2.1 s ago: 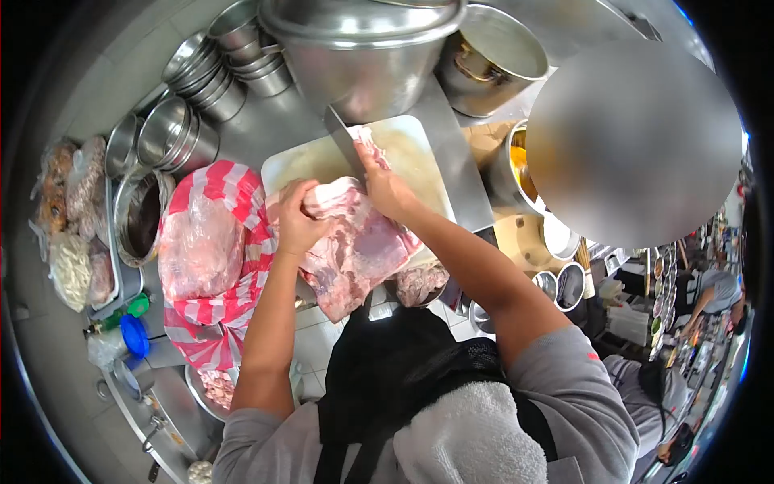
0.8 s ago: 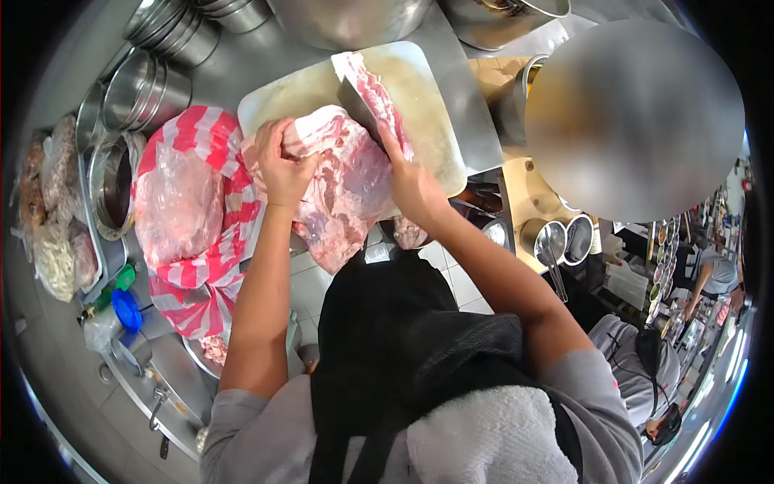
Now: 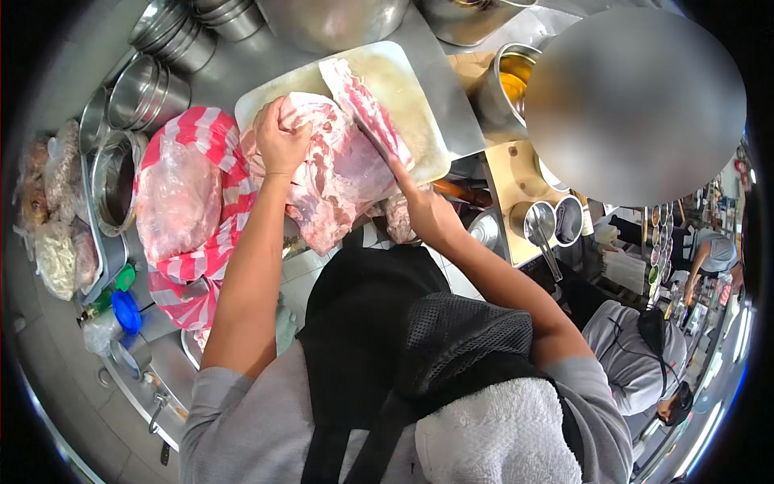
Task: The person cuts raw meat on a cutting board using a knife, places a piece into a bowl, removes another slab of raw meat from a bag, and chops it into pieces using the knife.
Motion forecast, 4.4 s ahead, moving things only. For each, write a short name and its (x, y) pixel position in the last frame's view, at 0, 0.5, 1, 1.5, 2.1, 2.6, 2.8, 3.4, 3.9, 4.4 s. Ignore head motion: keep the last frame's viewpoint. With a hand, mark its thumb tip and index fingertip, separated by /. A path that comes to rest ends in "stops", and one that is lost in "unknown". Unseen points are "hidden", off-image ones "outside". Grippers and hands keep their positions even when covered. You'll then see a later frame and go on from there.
steel cleaver: (377, 145) (385, 144) (433, 207) (412, 187) (371, 180) (324, 158) (319, 149) (427, 174) (437, 198) (461, 183)
slab of raw pork ribs: (324, 166) (328, 171) (280, 175) (273, 170) (271, 183) (266, 182) (266, 177) (281, 184) (281, 180) (288, 130)
left hand: (306, 119)/(288, 95) (305, 136)/(285, 109) (225, 161)/(208, 141) (353, 188)/(353, 148) (331, 222)/(349, 202) (329, 218)/(340, 199) (331, 219)/(342, 199) (258, 235)/(244, 222) (267, 201)/(242, 193) (256, 106)/(253, 87)
right hand: (417, 202)/(399, 155) (424, 198)/(412, 155) (455, 248)/(458, 208) (444, 232)/(440, 191) (419, 228)/(401, 182) (379, 203)/(353, 159) (367, 188)/(344, 144) (452, 214)/(455, 175) (457, 238)/(460, 208) (470, 241)/(480, 196)

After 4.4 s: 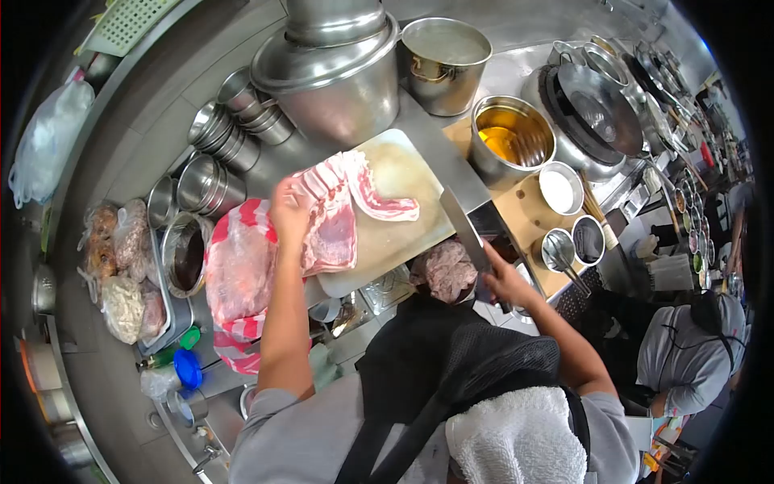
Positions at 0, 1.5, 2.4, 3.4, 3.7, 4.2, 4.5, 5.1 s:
steel cleaver: (464, 227) (477, 221) (431, 212) (398, 161) (446, 192) (448, 225) (430, 211) (416, 203)
strip of raw pork: (374, 201) (379, 229) (369, 233) (380, 236) (390, 235) stops
left hand: (299, 194)/(295, 180) (429, 214)/(422, 196) (418, 215)/(415, 206) (433, 223)/(429, 216) (433, 227)/(421, 207) (429, 230)/(418, 214) (426, 229)/(418, 213) (429, 231)/(423, 219)
right hand: (484, 275)/(483, 235) (504, 250)/(496, 224) (465, 245)/(452, 210) (436, 189)/(422, 155) (480, 227)/(472, 191) (481, 255)/(468, 221) (471, 240)/(450, 210) (455, 227)/(437, 200)

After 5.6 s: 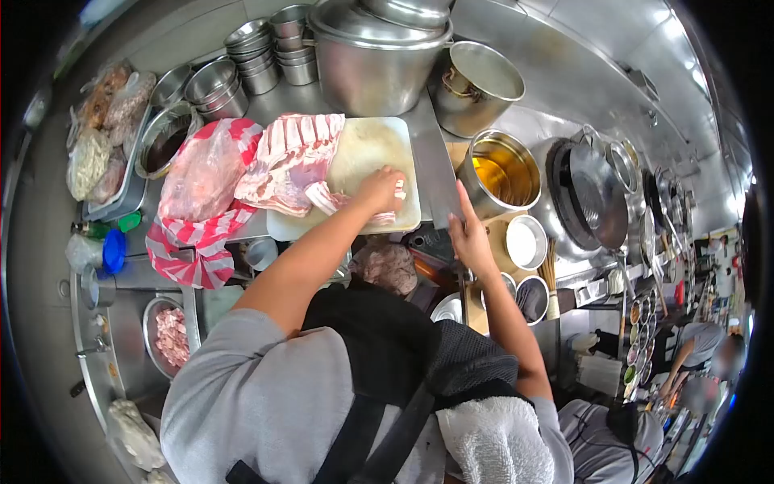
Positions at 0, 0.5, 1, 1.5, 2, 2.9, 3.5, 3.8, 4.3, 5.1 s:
steel cleaver: (450, 169) (426, 236) (414, 205) (390, 178) (380, 156) (375, 187) (364, 153) (362, 177) (353, 168) (360, 178)
small pork chunk: (398, 184) (347, 136) stops
small pork chunk: (399, 195) (354, 151) stops
left hand: (396, 197)/(401, 170) (382, 220)/(384, 194) (389, 210)/(385, 186) (386, 208)/(387, 193) (384, 204)/(379, 184) (369, 213)/(368, 194) (370, 207)/(363, 187) (362, 209)/(356, 192) (361, 215)/(358, 199) (354, 220)/(347, 196)
right hand: (451, 218)/(459, 182) (436, 269)/(445, 236) (431, 244)/(436, 208) (408, 212)/(409, 179) (403, 185)/(397, 151) (400, 222)/(393, 187) (391, 184)/(382, 149) (384, 207)/(378, 173) (378, 204)/(370, 167) (384, 209)/(379, 173)

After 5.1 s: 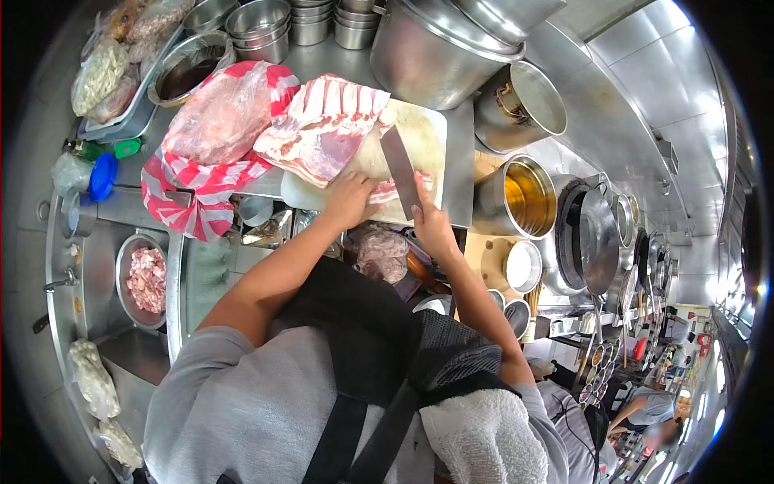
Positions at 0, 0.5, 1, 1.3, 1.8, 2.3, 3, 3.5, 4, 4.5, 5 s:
steel cleaver: (400, 168) (407, 210) (386, 158) (405, 149) (419, 179) (417, 197) (391, 165) (396, 182) (406, 159) (400, 194) (379, 159)
strip of raw pork: (366, 191) (367, 192) (369, 199) (390, 191) (387, 189) (381, 195) (378, 196) (378, 196) (385, 193) (378, 196) (381, 203)
left hand: (378, 207)/(377, 180) (381, 197)/(379, 178) (378, 208)/(380, 192) (399, 203)/(399, 186) (395, 196)/(394, 169) (391, 202)/(390, 185) (386, 201)/(389, 187) (384, 204)/(387, 189) (391, 203)/(386, 181) (383, 201)/(383, 186) (384, 209)/(388, 195)
right hand: (416, 205)/(422, 169) (425, 249)/(429, 212) (404, 187)/(406, 154) (422, 193)/(426, 157) (428, 223)/(439, 187) (431, 240)/(442, 205) (410, 206)/(412, 173) (416, 226)/(416, 190) (422, 201)/(425, 166) (416, 235)/(418, 198) (401, 201)/(401, 166)

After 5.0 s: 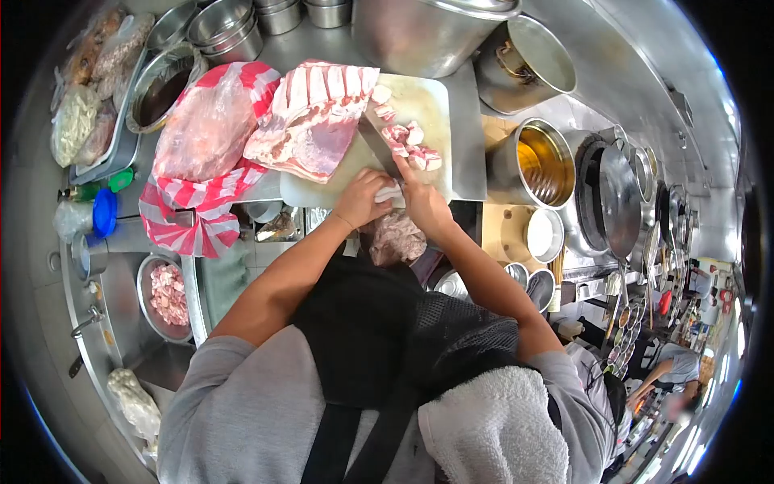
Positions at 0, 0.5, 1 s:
steel cleaver: (377, 145) (408, 153) (404, 171)
right hand: (407, 187)/(402, 150) (433, 196)/(436, 158) (431, 214)/(430, 177)

